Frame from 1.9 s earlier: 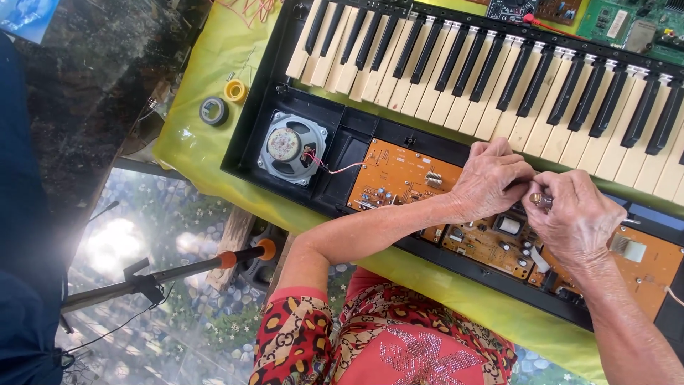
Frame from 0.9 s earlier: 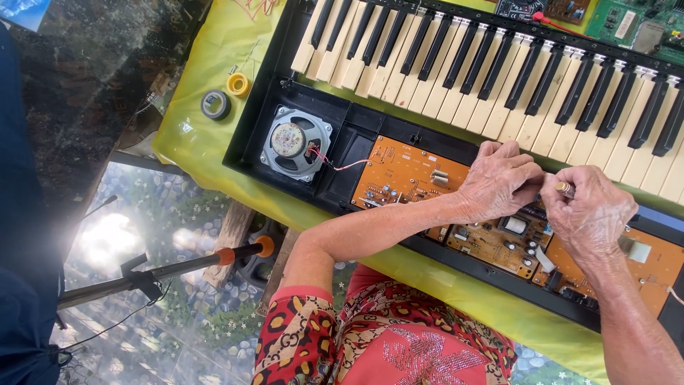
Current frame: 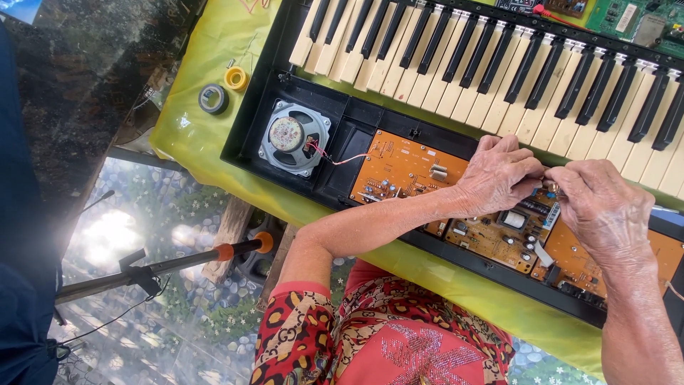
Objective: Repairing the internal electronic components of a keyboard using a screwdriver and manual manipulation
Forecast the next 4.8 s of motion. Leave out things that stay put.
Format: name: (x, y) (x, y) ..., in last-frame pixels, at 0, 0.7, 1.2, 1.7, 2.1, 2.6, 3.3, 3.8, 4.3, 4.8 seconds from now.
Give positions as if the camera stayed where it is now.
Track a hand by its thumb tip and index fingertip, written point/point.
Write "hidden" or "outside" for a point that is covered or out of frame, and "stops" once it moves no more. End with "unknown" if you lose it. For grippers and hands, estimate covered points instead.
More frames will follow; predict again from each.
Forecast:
clear-handled screwdriver with brass cap: (550, 186) (559, 184) (561, 184) (544, 182) (526, 192) (558, 181) (543, 193) (550, 197) (548, 201) (536, 198)
left hand: (541, 177)/(538, 173) (539, 176)/(535, 174) (543, 177)/(537, 174) (533, 180)/(530, 183) (526, 183)/(531, 182) (539, 180)/(536, 180) (528, 177)/(523, 183) (532, 179)/(526, 182) (541, 180)/(532, 176) (521, 185)/(525, 184)
right hand: (571, 170)/(554, 175) (553, 175)/(556, 180) (555, 175)/(558, 176) (538, 182)/(551, 185) (543, 188)/(547, 189) (589, 169)/(577, 168) (558, 177)/(559, 186) (566, 174)/(566, 182) (558, 180)/(559, 179) (535, 183)/(548, 187)

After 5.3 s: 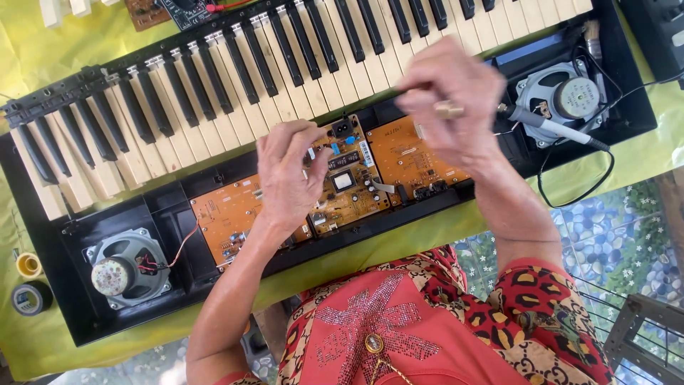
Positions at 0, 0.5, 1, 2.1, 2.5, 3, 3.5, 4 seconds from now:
clear-handled screwdriver with brass cap: (444, 109) (486, 172) (520, 181) (449, 186) (442, 182) stops
left hand: (329, 146)/(322, 133) (315, 219)/(306, 211) (293, 241)/(284, 233) (348, 241)/(348, 236) (331, 243)/(325, 237) (239, 254)/(227, 246) (256, 247)/(242, 235) (252, 252)/(244, 232)
right hand: (410, 80)/(406, 93) (501, 169)/(492, 165) (540, 189)/(536, 181) (448, 187)/(451, 179) (435, 181)/(446, 174) (431, 177)/(440, 174) stops

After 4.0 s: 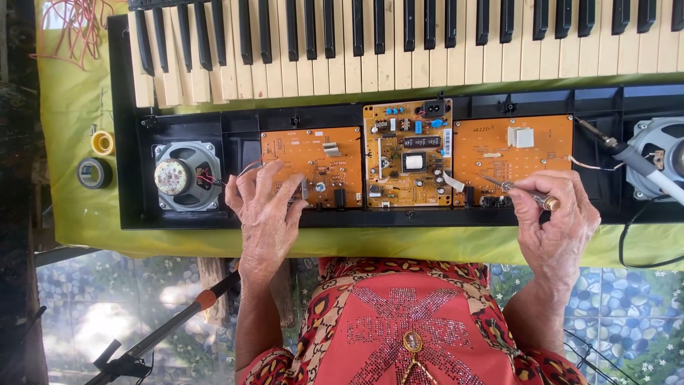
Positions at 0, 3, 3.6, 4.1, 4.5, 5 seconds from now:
clear-handled screwdriver with brass cap: (518, 191) hidden outside outside outside outside
left hand: (300, 201)/(302, 179) (377, 54)/(337, 0) (370, 67)/(345, 10) (376, 66)/(339, 2) (377, 65)/(340, 4) (372, 81)/(344, 18)

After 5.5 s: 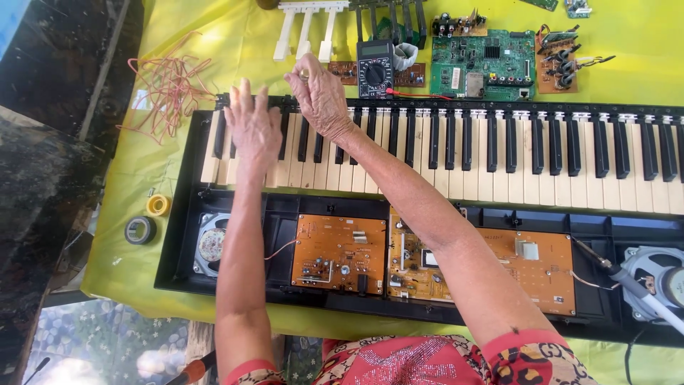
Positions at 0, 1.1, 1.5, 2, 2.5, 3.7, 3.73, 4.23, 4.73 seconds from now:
clear-handled screwdriver with brass cap: (301, 77) (290, 72) (276, 64) (275, 64) (273, 64) (318, 65) (334, 65) (449, 86) (434, 100)
left hand: (272, 107)/(262, 87) (294, 115)/(254, 101) (294, 116)/(255, 102) (298, 128)/(257, 103) (300, 117)/(258, 102) (301, 117)/(257, 102) (301, 117)/(257, 102) (398, 133)/(391, 104) (405, 135)/(394, 99)
right hand: (293, 71)/(299, 76) (280, 69)/(288, 70) (266, 63)/(275, 63) (255, 88)/(264, 86) (262, 62)/(271, 61) (311, 52)/(314, 55) (332, 45)/(333, 49) (466, 56)/(456, 63) (432, 86)/(433, 93)

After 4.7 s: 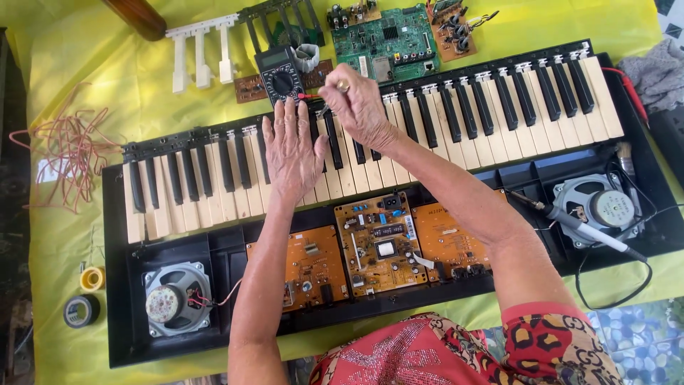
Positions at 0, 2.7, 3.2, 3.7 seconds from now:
clear-handled screwdriver with brass cap: (335, 94) (524, 22) (455, 38) (455, 39)
left hand: (323, 134)/(302, 101) (405, 170)/(402, 128) stops
right hand: (327, 81)/(333, 87) (465, 26)/(467, 29) (420, 54)/(421, 49) (414, 64)/(416, 51)

